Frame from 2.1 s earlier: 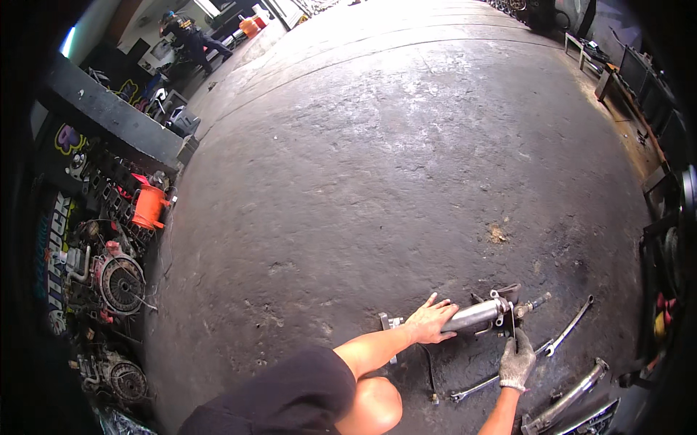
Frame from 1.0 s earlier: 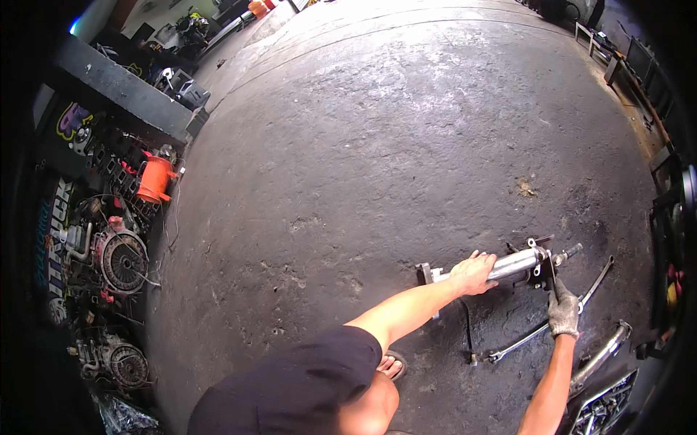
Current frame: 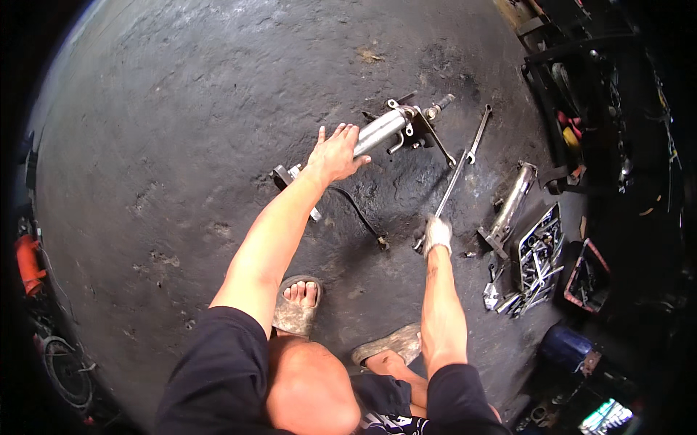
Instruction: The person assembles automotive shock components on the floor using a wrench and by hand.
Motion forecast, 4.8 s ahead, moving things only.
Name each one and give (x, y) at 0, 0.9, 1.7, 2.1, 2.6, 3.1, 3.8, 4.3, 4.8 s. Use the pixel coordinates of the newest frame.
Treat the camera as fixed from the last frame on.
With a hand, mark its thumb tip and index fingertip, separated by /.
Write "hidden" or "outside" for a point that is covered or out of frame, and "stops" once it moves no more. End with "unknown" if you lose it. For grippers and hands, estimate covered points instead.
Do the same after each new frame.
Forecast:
steel cylinder assembly with flange, valve and hose: (359, 144) (363, 140) (365, 143) (361, 140) (360, 142) (362, 141) (360, 143) (368, 143) (346, 128)
small combination wrench: (436, 138) (436, 138) (436, 138) (426, 131) (440, 120) (428, 130) (426, 131) (430, 129) (400, 110)
long steel breaker bar: (445, 200) (453, 218) (459, 202) stops
left hand: (368, 161)/(355, 129) (376, 145)/(363, 118) (370, 152)/(357, 128) (367, 150)/(354, 127) (367, 149)/(354, 127) (369, 149)/(357, 128) (371, 158)/(354, 128) (370, 155)/(361, 127) (331, 148)/(330, 116)
right hand: (429, 211)/(427, 218) (440, 233)/(429, 240) (440, 171)/(456, 166) (420, 154)/(424, 146) (443, 127)/(439, 124) (427, 152)/(429, 142) (423, 138)/(428, 144) (418, 138)/(409, 139) (394, 110)/(378, 114)

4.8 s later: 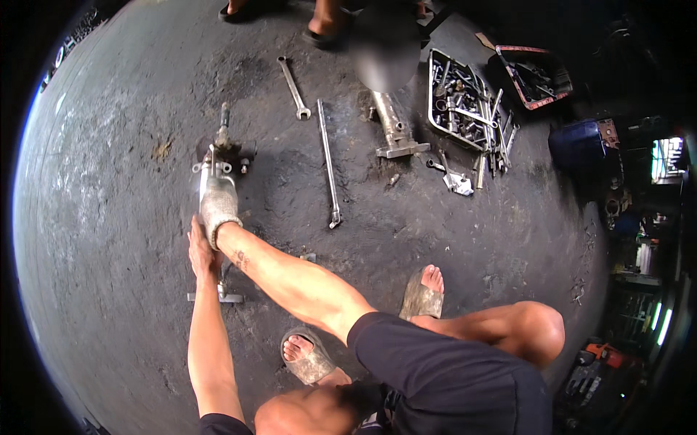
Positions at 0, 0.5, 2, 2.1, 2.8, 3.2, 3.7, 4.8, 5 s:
steel cylinder assembly with flange, valve and hose: (212, 212) (209, 205) (287, 206) (297, 204) (296, 212) (269, 188) (237, 204) (242, 214) (238, 215)
small combination wrench: (210, 171) (320, 218) (444, 234) (450, 232) (449, 228) (452, 226) (456, 234) (262, 269) (285, 245)
left hand: (219, 236)/(196, 218) (222, 228)/(194, 216) (241, 188)/(242, 153) (250, 185)/(265, 148) (291, 221)/(308, 204) (286, 198)/(265, 173) (249, 189)/(222, 189) (260, 273)/(244, 262) (257, 269)/(242, 262)
right hand: (211, 174)/(212, 184) (342, 229)/(347, 222) (445, 248)/(448, 246) (453, 246)/(457, 243) (453, 244)/(457, 237) (455, 233)/(455, 233) (474, 244)/(473, 239) (295, 250)/(299, 244) (321, 237)/(326, 231)

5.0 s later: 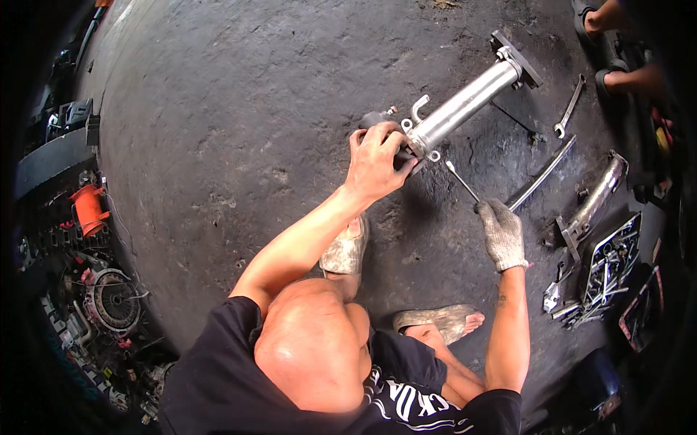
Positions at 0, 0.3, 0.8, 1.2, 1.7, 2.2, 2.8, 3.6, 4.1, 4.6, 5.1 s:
small combination wrench: (465, 185) (459, 209) (453, 212) stops
right hand: (479, 208)/(481, 207) (476, 225)/(477, 222) (465, 229)/(469, 229) (465, 229)/(470, 224) (462, 231)/(464, 228) (463, 230)/(467, 226) (468, 226)/(469, 223) stops

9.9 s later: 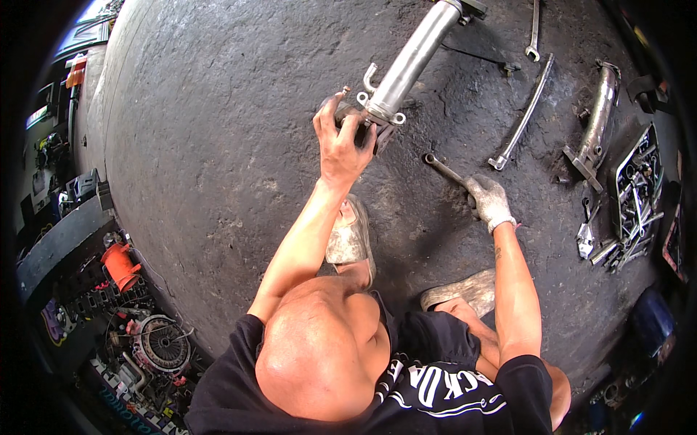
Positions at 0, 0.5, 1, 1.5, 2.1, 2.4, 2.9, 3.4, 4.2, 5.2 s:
small combination wrench: (446, 171) (446, 170) (446, 171) (447, 171) (447, 170) (447, 171) (446, 170) (447, 171) hidden (477, 186)
left hand: (372, 128)/(363, 119) (371, 128)/(363, 116) (372, 128)/(363, 118) (373, 128)/(364, 117) (372, 128)/(364, 121) (372, 128)/(363, 118) (372, 128)/(364, 118) (373, 129)/(364, 119) (367, 164)/(340, 147) (366, 155)/(354, 146)
right hand: (467, 180)/(469, 180) (467, 179)/(467, 182) (468, 179)/(467, 182) (468, 179)/(468, 182) (468, 179)/(467, 184) (468, 179)/(466, 185) (467, 179)/(468, 180) (468, 179)/(468, 183) (423, 151)/(422, 145) (386, 130)/(386, 124)

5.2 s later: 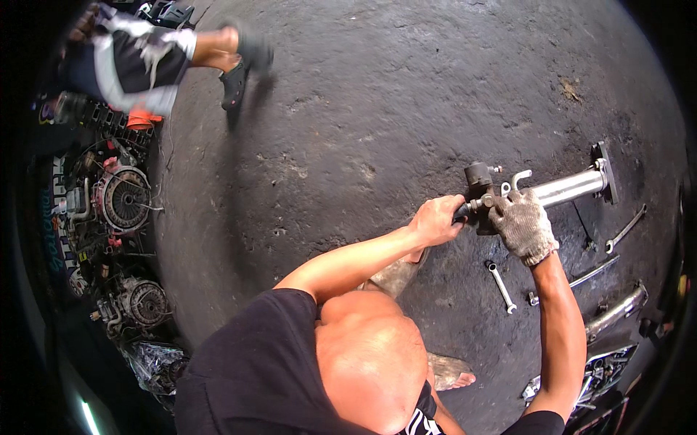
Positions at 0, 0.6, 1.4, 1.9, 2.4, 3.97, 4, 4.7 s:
steel cylinder assembly with flange, valve and hose: (547, 195) (541, 194) (554, 225) (533, 183) (456, 159) (447, 159) (457, 174) (451, 160)
left hand: (464, 221)/(460, 206) (470, 225)/(452, 223) (508, 215)/(528, 211) (511, 190)/(531, 198) (469, 182)/(489, 155) (475, 197)/(479, 169) (477, 203)/(481, 174) (477, 189)/(482, 158)
right hand: (498, 221)/(499, 215) (495, 235)/(521, 227) (518, 283)/(529, 284) (521, 259)/(527, 256) (532, 193)/(531, 188) (526, 198)/(524, 179) stops

